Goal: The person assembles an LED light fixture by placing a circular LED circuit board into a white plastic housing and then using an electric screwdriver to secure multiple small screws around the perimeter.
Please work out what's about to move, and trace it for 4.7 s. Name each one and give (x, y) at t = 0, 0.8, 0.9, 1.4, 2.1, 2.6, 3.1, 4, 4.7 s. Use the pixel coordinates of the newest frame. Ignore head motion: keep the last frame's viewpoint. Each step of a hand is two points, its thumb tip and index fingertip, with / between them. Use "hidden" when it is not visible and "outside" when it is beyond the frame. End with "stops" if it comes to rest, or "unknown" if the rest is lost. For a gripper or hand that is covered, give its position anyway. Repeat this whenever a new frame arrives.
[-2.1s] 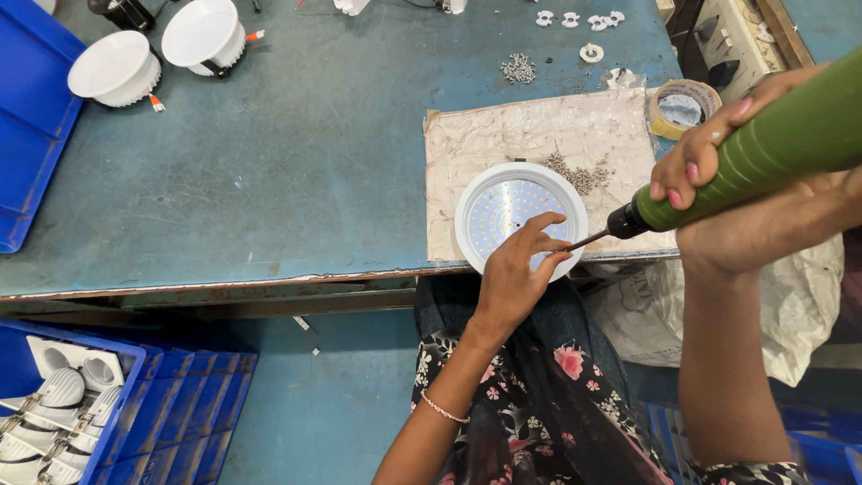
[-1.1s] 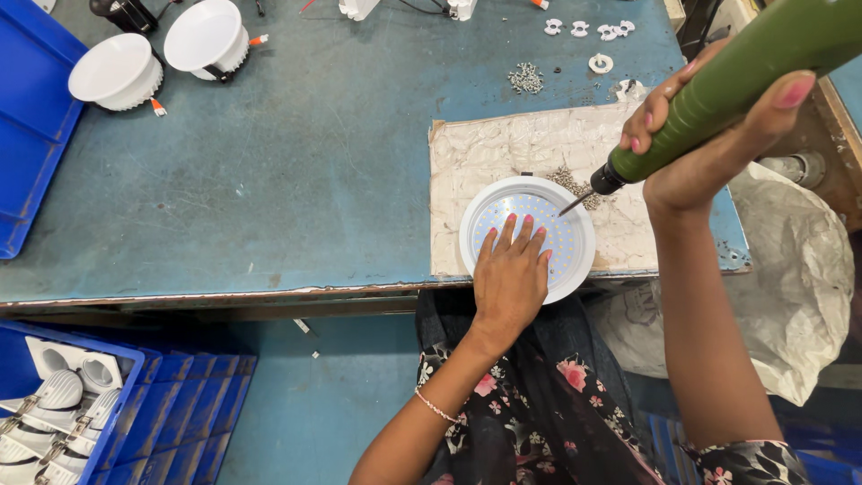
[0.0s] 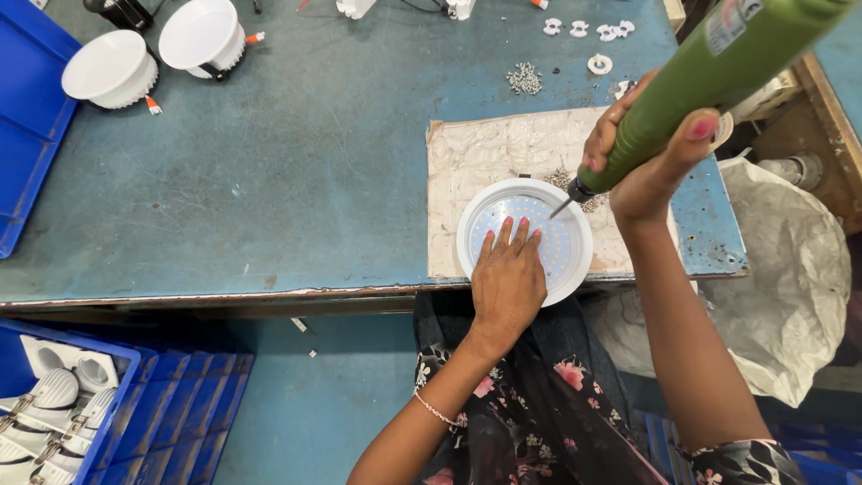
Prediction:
green electric screwdriver: (680, 94) (842, 137) (848, 156) (819, 168) (733, 163) (729, 167) (689, 118) (566, 53) (520, 53)
left hand: (533, 258)/(536, 232) (607, 175)/(598, 175) (609, 171)/(597, 171) (615, 184)/(600, 184) (528, 266)/(507, 248) (530, 269)/(506, 260) (509, 249)/(481, 233) (479, 223)/(482, 187) (465, 215)/(454, 230)
right hand: (718, 132)/(632, 113) outside/(826, 114) outside/(838, 135) outside/(813, 155) outside/(721, 154) outside/(719, 156) (809, 154)/(654, 131) (593, 71)/(532, 87) (472, 86)/(488, 97)

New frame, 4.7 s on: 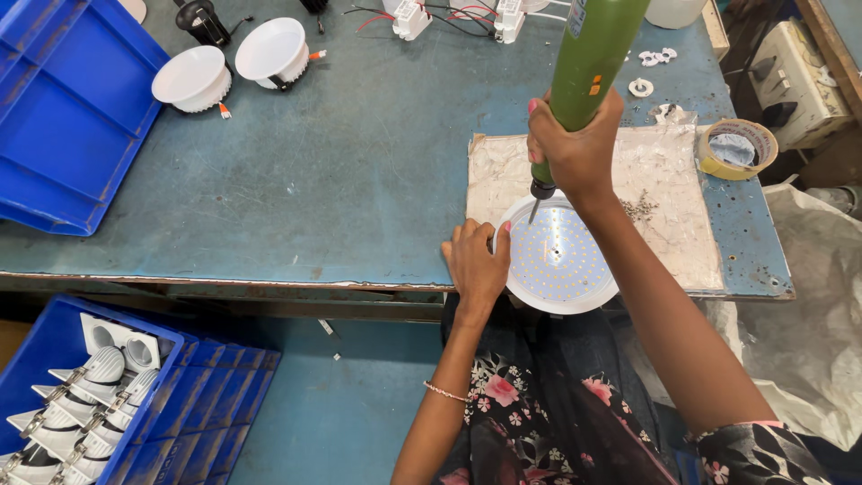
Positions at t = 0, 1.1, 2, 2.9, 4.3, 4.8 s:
green electric screwdriver: (582, 74) outside (848, 197) (738, 183) (645, 149) (620, 161)
left hand: (509, 227)/(497, 241) (632, 190)/(632, 185) (579, 245)/(570, 228) (550, 284)/(539, 256) (499, 237)/(488, 228) (507, 215)/(496, 240)
right hand: (533, 104)/(548, 114) outside outside/(815, 186) outside/(717, 186) (664, 206)/(585, 183) (531, 202)/(550, 189)

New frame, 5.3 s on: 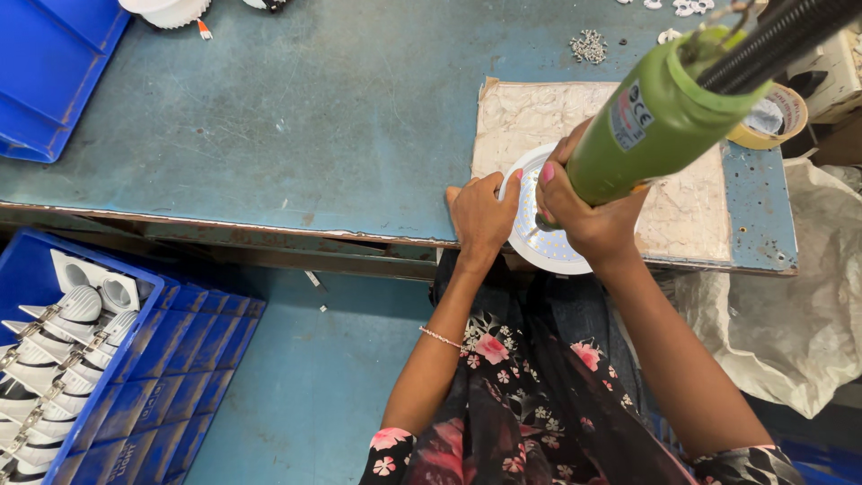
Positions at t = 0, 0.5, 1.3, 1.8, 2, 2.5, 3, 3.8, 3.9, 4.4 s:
green electric screwdriver: (640, 128) (727, 65) (692, 23) (700, 26) (686, 37) (657, 23) (771, 10) (798, 42) (794, 41) (767, 58)
right hand: (543, 166)/(565, 157) (631, 84)/(644, 89) (610, 49)/(626, 54) (614, 53)/(631, 54) (604, 69)/(626, 61) (576, 74)/(597, 61) (674, 40)/(687, 41) (721, 38)/(748, 48) (717, 33)/(756, 34) (673, 74)/(717, 72)

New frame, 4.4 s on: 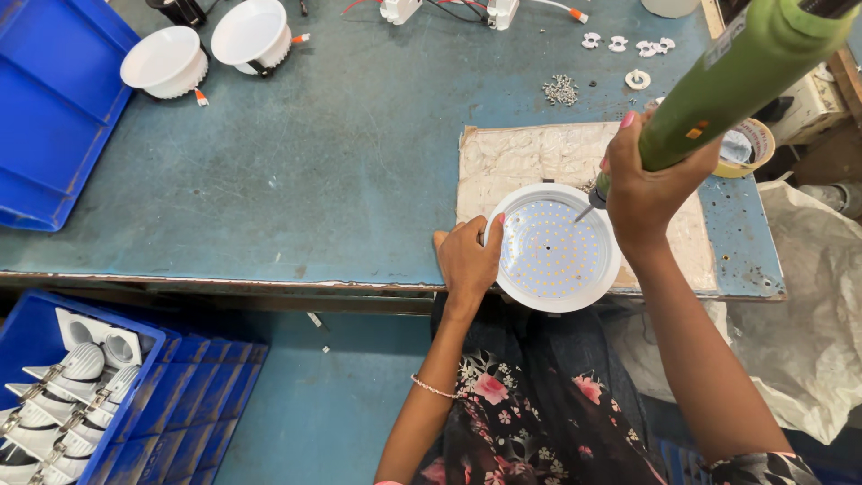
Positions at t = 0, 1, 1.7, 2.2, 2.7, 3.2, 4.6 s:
green electric screwdriver: (707, 97) (786, 186) (783, 189) (763, 202) (759, 213) (796, 118) outside
round white LED light fixture: (554, 248) (554, 242) (553, 244) (552, 246) (554, 247) (547, 243) outside
left hand: (502, 217)/(488, 242) (502, 216)/(488, 242) (503, 218)/(488, 245) (505, 220)/(488, 247) (507, 218)/(493, 244) (501, 221)/(486, 236) (608, 222)/(604, 255)
right hand: (626, 116)/(666, 112) (697, 179)/(711, 192) (694, 185)/(708, 193) (668, 212)/(694, 204) (634, 231)/(668, 212) (710, 136)/(725, 132) outside

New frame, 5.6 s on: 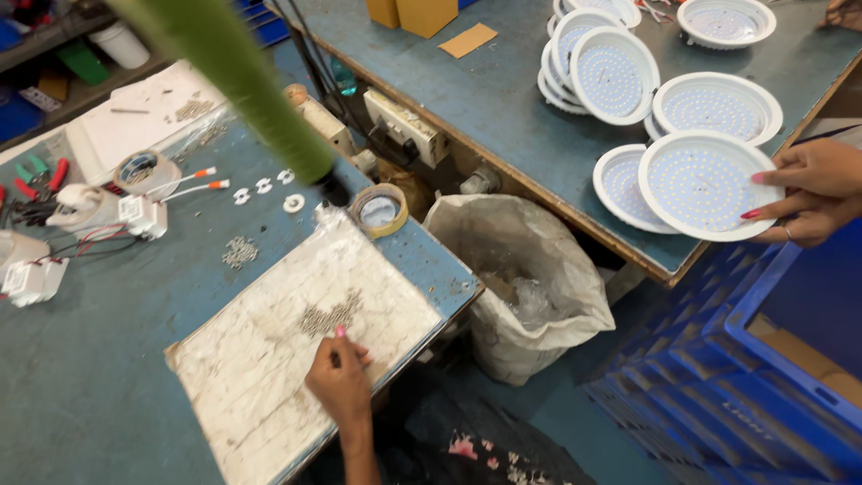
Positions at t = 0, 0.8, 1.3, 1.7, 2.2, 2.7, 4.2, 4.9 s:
green electric screwdriver: (242, 81) (242, 81) (242, 81) (174, 178) (244, 210) (255, 327) (157, 360) (64, 434)
round white LED light fixture: (711, 185) (350, 367) (299, 380) (299, 380) (299, 380) (299, 380) (302, 377) (301, 385)
left hand: (340, 327)/(358, 348) (213, 381)/(221, 381) (310, 282)/(303, 282) (345, 276)/(335, 275) (329, 273)/(325, 270) (328, 375)/(313, 377) (314, 372)/(319, 342) (240, 401)/(228, 392)
right hand: (755, 199)/(782, 210) (378, 309)/(384, 294) (296, 189)/(308, 182) (240, 118)/(269, 116) (283, 151)/(299, 157) (302, 230)/(308, 232) (244, 253)/(258, 237) (189, 299)/(234, 284)

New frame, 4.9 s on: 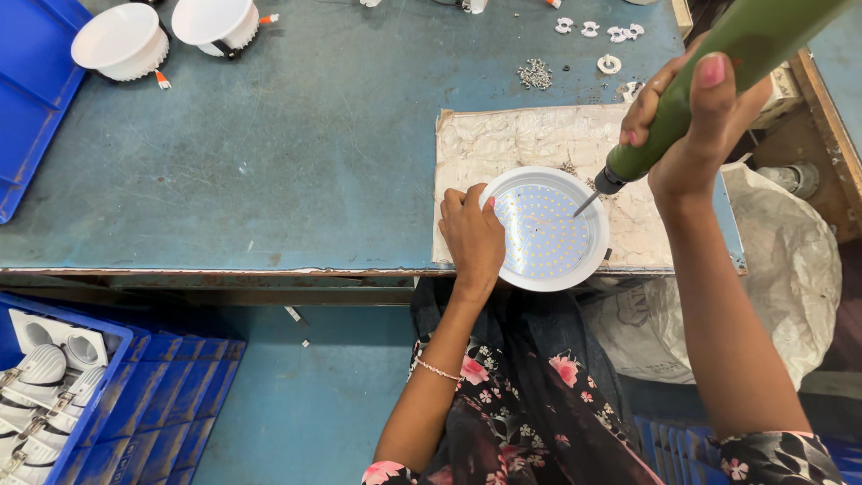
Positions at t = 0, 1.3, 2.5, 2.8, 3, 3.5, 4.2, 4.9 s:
green electric screwdriver: (714, 78) (776, 136) (784, 146) (785, 145) (787, 142) (807, 119) (861, 139) (741, 83)
left hand: (492, 201)/(486, 188) (545, 283)/(559, 257) (539, 277)/(561, 251) (535, 273)/(560, 249) (533, 273)/(561, 246) (592, 228)/(587, 207) (612, 178)/(619, 186) (560, 212)/(547, 209)
right hand: (720, 62)/(681, 89) (814, 113)/(755, 118) (828, 116)/(758, 127) (834, 116)/(761, 129) (839, 113)/(765, 126) outside/(787, 108) outside/(831, 126) (857, 48)/(746, 77)

